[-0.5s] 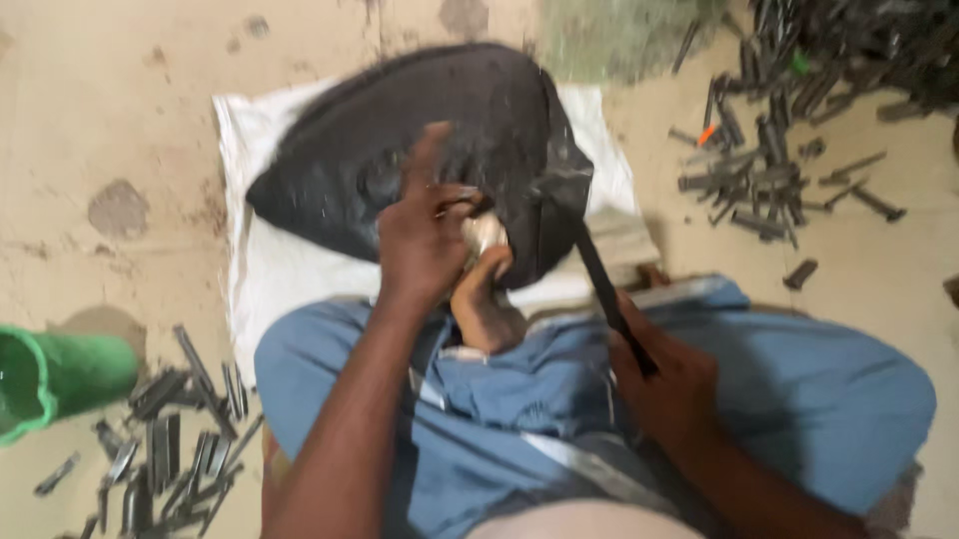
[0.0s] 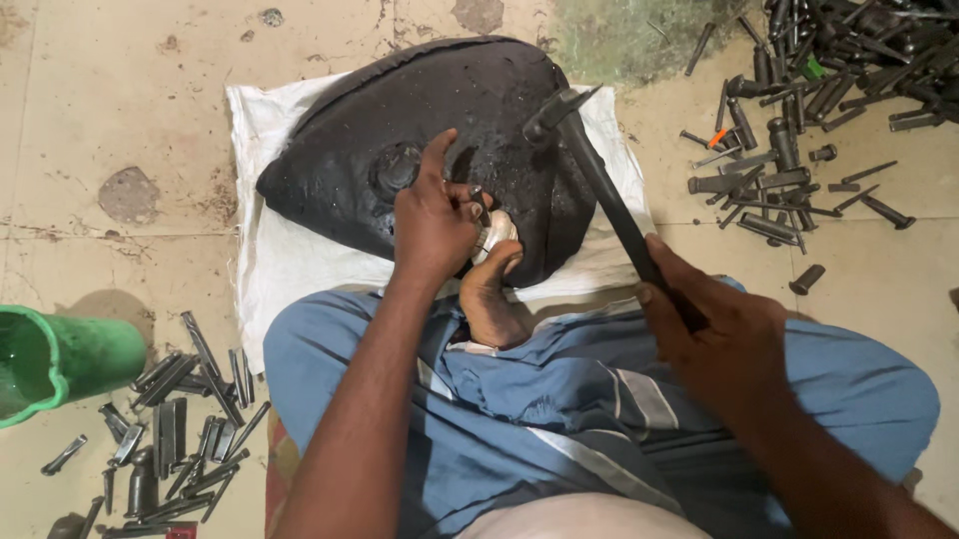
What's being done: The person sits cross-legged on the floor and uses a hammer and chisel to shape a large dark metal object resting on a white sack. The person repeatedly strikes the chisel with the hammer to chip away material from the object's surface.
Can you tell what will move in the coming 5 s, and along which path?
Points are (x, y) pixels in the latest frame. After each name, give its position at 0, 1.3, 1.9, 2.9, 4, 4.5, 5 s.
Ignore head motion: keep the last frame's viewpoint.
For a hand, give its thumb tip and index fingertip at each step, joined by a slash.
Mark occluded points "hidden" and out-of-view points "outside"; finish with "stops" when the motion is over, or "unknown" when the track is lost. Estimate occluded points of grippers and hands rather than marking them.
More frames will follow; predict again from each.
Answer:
black-handled hammer: (607, 195) (586, 253) (583, 260) (609, 253) (634, 189) (563, 260) (565, 270)
small steel chisel: (478, 201) (497, 206) hidden (459, 219) (485, 214) (481, 211) (478, 207)
left hand: (470, 205)/(450, 133) (508, 244)/(494, 133) (494, 240)/(515, 144) (454, 218)/(428, 160) (491, 223)/(467, 152) (518, 239)/(481, 156) (510, 230)/(490, 153)
right hand: (648, 293)/(657, 243) (614, 326)/(620, 281) (606, 332)/(616, 289) (627, 333)/(634, 291) (658, 307)/(674, 256) (603, 343)/(605, 298) (600, 343)/(605, 299)

